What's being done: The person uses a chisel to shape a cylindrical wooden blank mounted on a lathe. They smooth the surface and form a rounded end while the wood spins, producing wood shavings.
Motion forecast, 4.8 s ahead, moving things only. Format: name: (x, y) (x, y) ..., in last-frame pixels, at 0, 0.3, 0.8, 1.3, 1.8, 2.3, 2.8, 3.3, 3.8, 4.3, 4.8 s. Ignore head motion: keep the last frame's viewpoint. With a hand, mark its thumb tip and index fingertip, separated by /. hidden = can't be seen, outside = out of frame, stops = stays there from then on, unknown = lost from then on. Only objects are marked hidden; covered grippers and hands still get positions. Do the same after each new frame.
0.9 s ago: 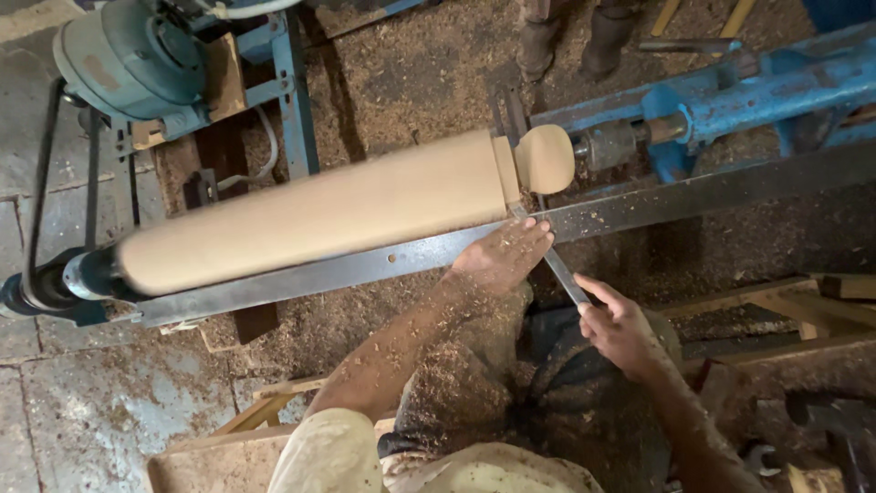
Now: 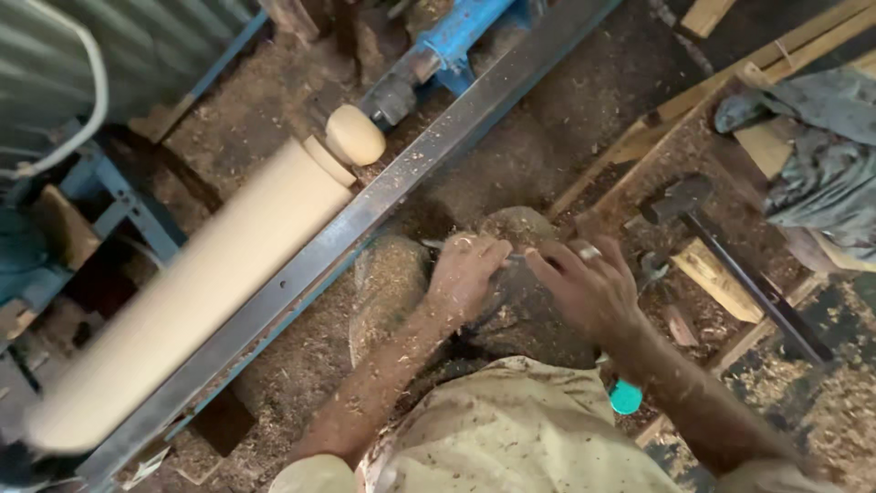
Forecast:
flat steel chisel: (512, 256) (504, 249) (456, 268) (449, 257) (447, 251) (449, 250) (447, 247) (448, 256) (637, 310) (643, 323) (625, 321)
left hand: (496, 273)/(510, 249) (519, 300)/(516, 292) (421, 246)/(425, 223) (418, 233)/(419, 210) (415, 231)/(417, 205) (413, 235)/(417, 204) (415, 239)/(416, 205) (410, 246)/(413, 207) (476, 319)/(457, 273) (479, 324)/(468, 286) (470, 323)/(462, 290)
right hand: (553, 272)/(535, 249) (526, 306)/(525, 283) (487, 305)/(484, 301) (482, 298)/(478, 272) (480, 292)/(479, 267) (477, 285)/(477, 265) (473, 283)/(470, 261) (474, 288)/(467, 261) (639, 355)/(653, 328) (638, 376)/(650, 362) (652, 350)/(669, 326)

